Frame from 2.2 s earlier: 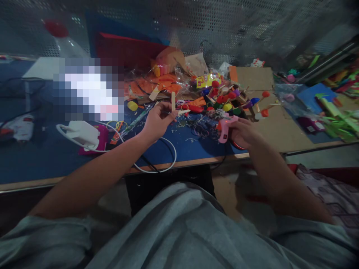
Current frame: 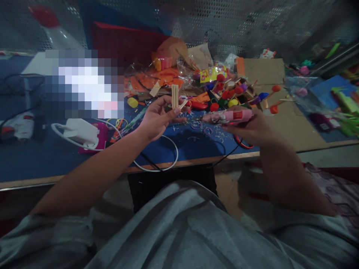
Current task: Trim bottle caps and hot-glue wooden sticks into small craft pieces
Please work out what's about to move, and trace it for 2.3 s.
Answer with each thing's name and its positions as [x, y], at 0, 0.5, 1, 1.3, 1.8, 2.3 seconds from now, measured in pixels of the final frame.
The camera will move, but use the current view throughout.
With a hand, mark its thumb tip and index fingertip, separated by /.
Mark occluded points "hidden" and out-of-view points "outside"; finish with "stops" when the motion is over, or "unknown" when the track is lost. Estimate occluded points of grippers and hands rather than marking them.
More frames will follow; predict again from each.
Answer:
pink hot glue gun: [231, 117] [253, 103] [234, 87] [220, 85] [208, 93] [201, 99]
bundle of wooden sticks: [175, 97] [173, 94] [171, 93] [175, 94] [182, 104] [182, 105]
single thin wooden stick: [183, 105] [179, 123] [179, 123] [179, 123] hidden hidden
left hand: [182, 112]/[178, 105] [181, 104]/[173, 103] [178, 114]/[180, 97] [184, 110]/[179, 94] [184, 122]/[172, 89] [178, 123]/[172, 90]
right hand: [220, 129]/[224, 121] [231, 115]/[246, 105] [219, 91]/[220, 89] [203, 93]/[206, 90] [191, 93]/[192, 97] [182, 107]/[187, 103]

